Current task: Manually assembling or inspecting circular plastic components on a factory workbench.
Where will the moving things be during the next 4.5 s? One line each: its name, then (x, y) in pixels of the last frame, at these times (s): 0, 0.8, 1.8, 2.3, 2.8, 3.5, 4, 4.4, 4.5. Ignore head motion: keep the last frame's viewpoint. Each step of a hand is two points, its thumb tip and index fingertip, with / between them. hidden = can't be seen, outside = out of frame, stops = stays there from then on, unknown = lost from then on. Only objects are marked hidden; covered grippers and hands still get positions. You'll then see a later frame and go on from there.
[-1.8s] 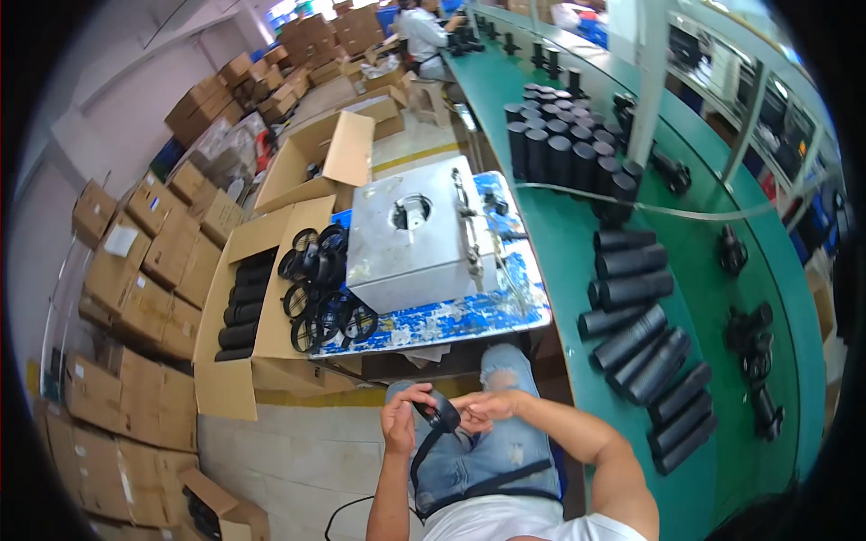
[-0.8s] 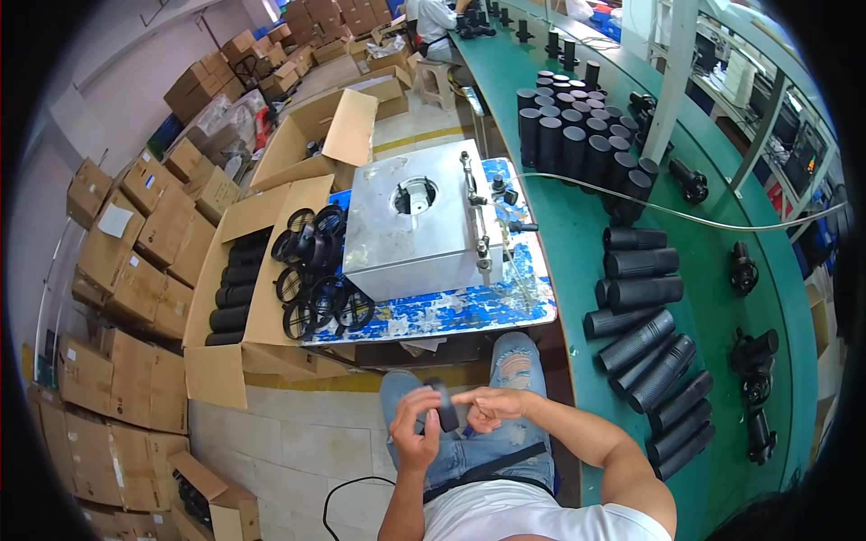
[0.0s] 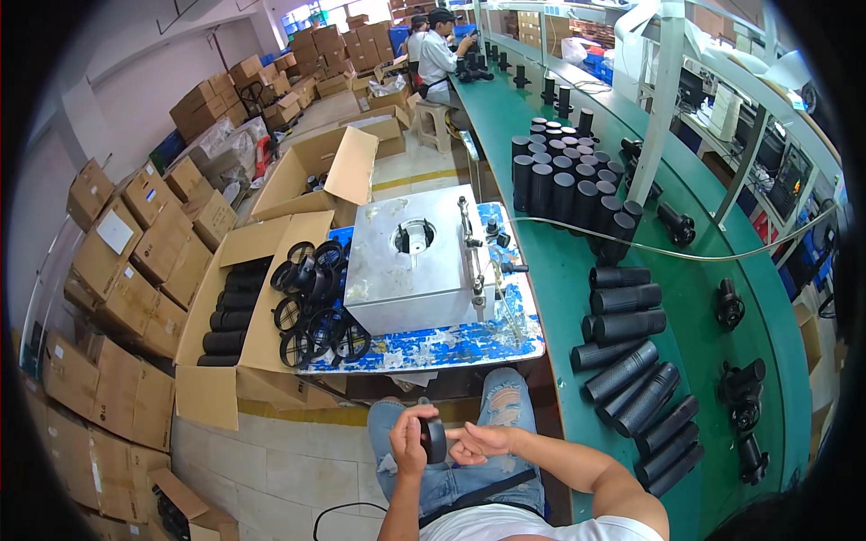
black plastic spoked ring: (433, 438) (440, 412) (440, 426) (433, 445) (434, 439) (431, 437) (436, 428) stops
left hand: (412, 419)/(429, 416) (441, 434)/(448, 448) (403, 416)/(419, 429) (407, 417)/(419, 431) (406, 412)/(418, 415) (416, 414)/(432, 414) (408, 415)/(428, 413) (397, 411)/(424, 403) (397, 412)/(424, 402)
right hand: (465, 422)/(429, 438) (475, 401)/(443, 415) (466, 414)/(439, 426) (457, 433)/(433, 441) (460, 428)/(434, 437) stops

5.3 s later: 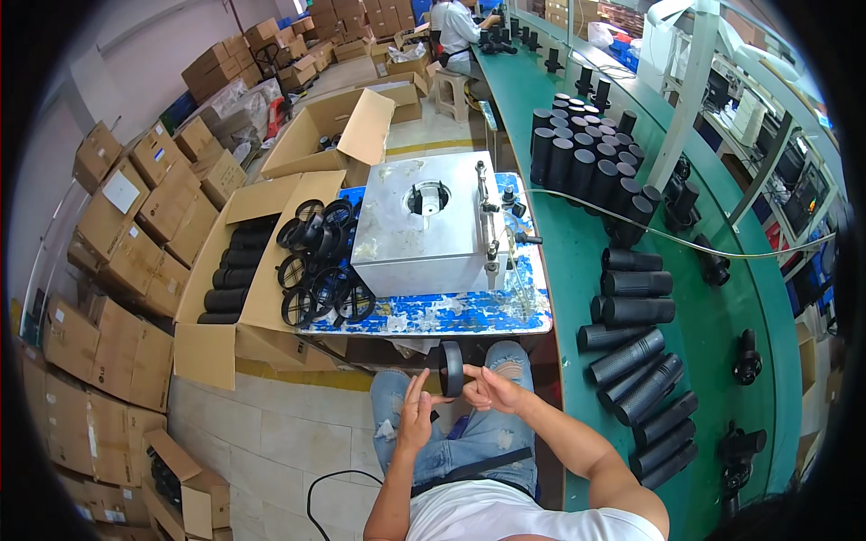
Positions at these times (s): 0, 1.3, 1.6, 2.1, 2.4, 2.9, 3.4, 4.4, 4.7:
black plastic spoked ring: (451, 369) (447, 371) (444, 384) (433, 396) (440, 377) (452, 372) (452, 383) (444, 404) (447, 405)
left hand: (422, 393)/(445, 392) (415, 392)/(435, 380) (404, 378)/(427, 369) (398, 374)/(425, 361) (411, 384)/(425, 361) (418, 389)/(438, 377) (406, 374)/(429, 366) (438, 391)/(449, 393) (446, 395)/(458, 386)
right hand: (482, 366)/(450, 373) (478, 367)/(447, 372) (475, 374)/(444, 383) (460, 385)/(434, 394) (472, 369)/(443, 376) (486, 363)/(454, 374) (480, 369)/(453, 384) (452, 413)/(451, 407) (452, 409)/(457, 409)

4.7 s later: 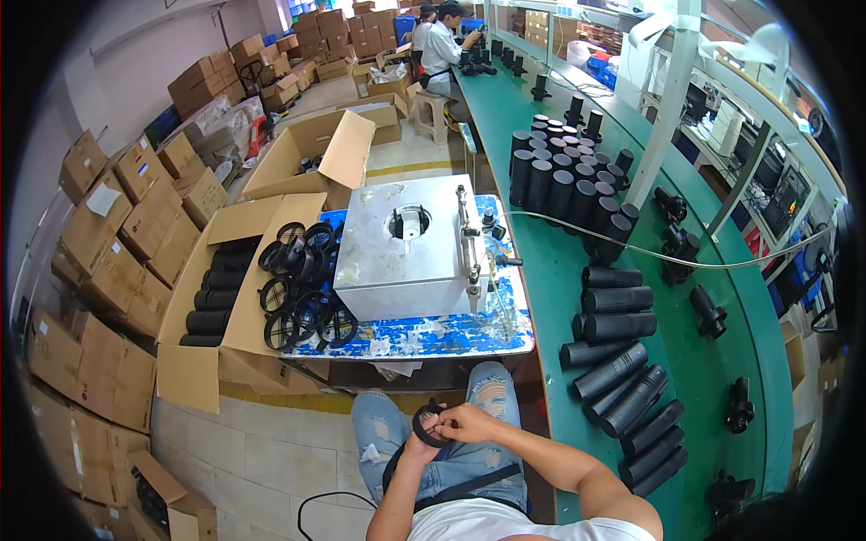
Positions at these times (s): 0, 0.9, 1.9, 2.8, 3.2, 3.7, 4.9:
black plastic spoked ring: (433, 426) (436, 427) (436, 419) (432, 421) (432, 421) (433, 419) (445, 413)
right hand: (439, 430)/(444, 429) (439, 429)/(446, 426) (440, 423)/(445, 418) (446, 424)/(442, 412) (439, 426)/(438, 409) (441, 437)/(436, 410) (448, 418)/(448, 399)

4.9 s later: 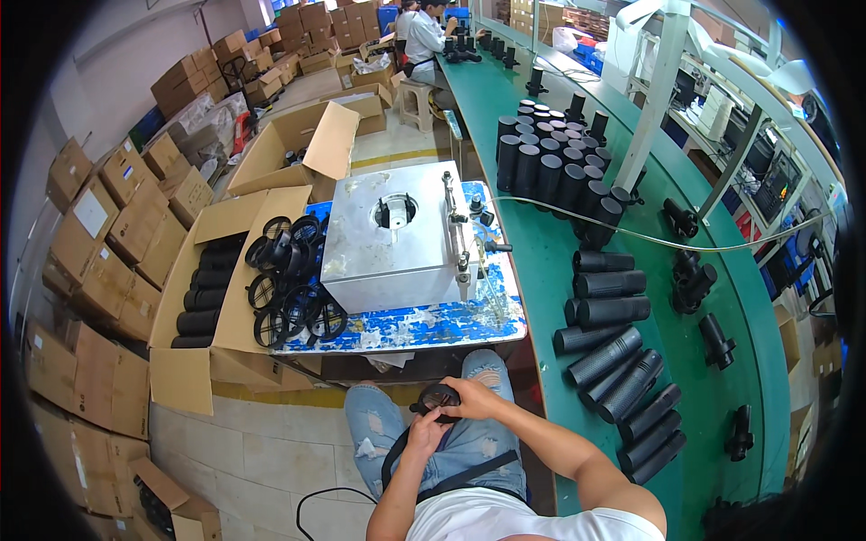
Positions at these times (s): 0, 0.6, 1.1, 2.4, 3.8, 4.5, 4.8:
black plastic spoked ring: (440, 403) (441, 403) (443, 400) (441, 402) (428, 419) stops
left hand: (437, 410)/(441, 398) (438, 409)/(441, 398) (427, 406)/(432, 397) (430, 406)/(438, 396) (421, 406)/(432, 403) stops

